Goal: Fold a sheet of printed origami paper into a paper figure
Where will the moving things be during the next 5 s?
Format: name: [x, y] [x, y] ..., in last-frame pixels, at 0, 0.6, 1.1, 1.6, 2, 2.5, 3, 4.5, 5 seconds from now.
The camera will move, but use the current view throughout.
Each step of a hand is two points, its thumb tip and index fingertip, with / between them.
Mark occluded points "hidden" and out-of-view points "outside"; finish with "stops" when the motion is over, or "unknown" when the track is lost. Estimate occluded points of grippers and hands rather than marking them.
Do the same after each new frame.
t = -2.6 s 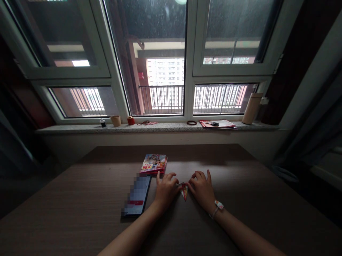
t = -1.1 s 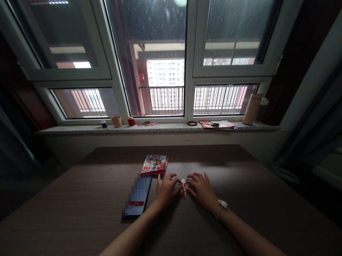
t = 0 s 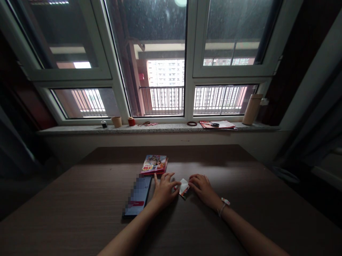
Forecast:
right hand: [189, 184]/[188, 184] [191, 192]/[186, 193] [191, 192]/[187, 194] [191, 190]/[188, 191] [191, 186]/[188, 188] [191, 190]/[186, 185] [189, 186]/[186, 186] [190, 183]/[186, 180] [191, 186]/[186, 180]

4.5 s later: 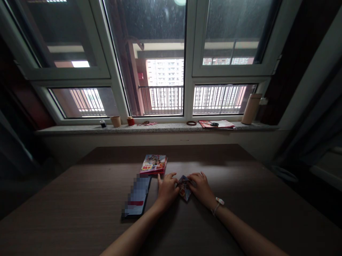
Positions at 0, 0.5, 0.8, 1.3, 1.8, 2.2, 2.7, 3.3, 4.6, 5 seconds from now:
left hand: [177, 185]/[180, 186] [178, 187]/[180, 186] [180, 187]/[180, 186] [179, 189]/[180, 184] [179, 188]/[180, 185] [179, 187]/[181, 185] [181, 191]/[181, 184] [184, 193]/[182, 181] [184, 196]/[179, 182] [184, 196]/[179, 182]
right hand: [189, 183]/[185, 180] [190, 186]/[185, 180] [191, 186]/[185, 180] [191, 187]/[185, 180] [194, 186]/[187, 179] [193, 189]/[187, 180] [188, 188]/[186, 178] [189, 187]/[185, 176] [188, 182]/[188, 183] [188, 184]/[190, 184]

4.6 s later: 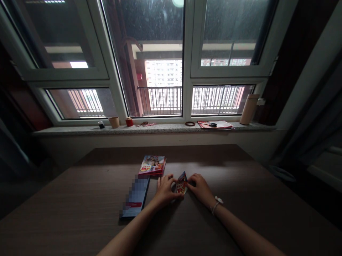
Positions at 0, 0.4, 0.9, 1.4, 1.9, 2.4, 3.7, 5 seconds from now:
folded printed origami paper: [181, 186] [181, 186] [181, 186] [181, 188] [183, 189] [182, 189] [185, 194] [185, 195]
left hand: [183, 197]/[178, 183] [182, 197]/[177, 183] [183, 197]/[178, 183] [184, 201]/[179, 185] [185, 202]/[179, 186] [185, 201]/[180, 184] [181, 188]/[180, 190] [182, 188]/[180, 190]

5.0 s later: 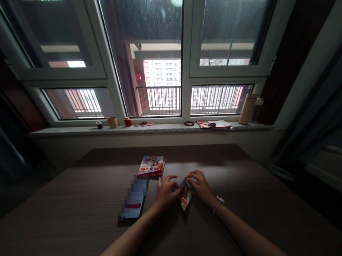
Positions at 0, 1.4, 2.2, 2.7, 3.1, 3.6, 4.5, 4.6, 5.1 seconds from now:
folded printed origami paper: [185, 196] [183, 192] [182, 189] stops
left hand: [181, 188]/[179, 191] [179, 186]/[177, 190] [177, 184]/[176, 188] [177, 183]/[176, 186] [175, 187]/[180, 183] [177, 187]/[179, 184] [177, 187]/[177, 186] [177, 187]/[177, 186] [177, 187]/[175, 183]
right hand: [187, 179]/[186, 180] [186, 181]/[185, 182] [186, 185]/[186, 186] [187, 184]/[186, 187] [190, 181]/[188, 183] [190, 182]/[188, 183] [187, 185]/[186, 186] [187, 185]/[186, 186] [180, 192]/[186, 184]

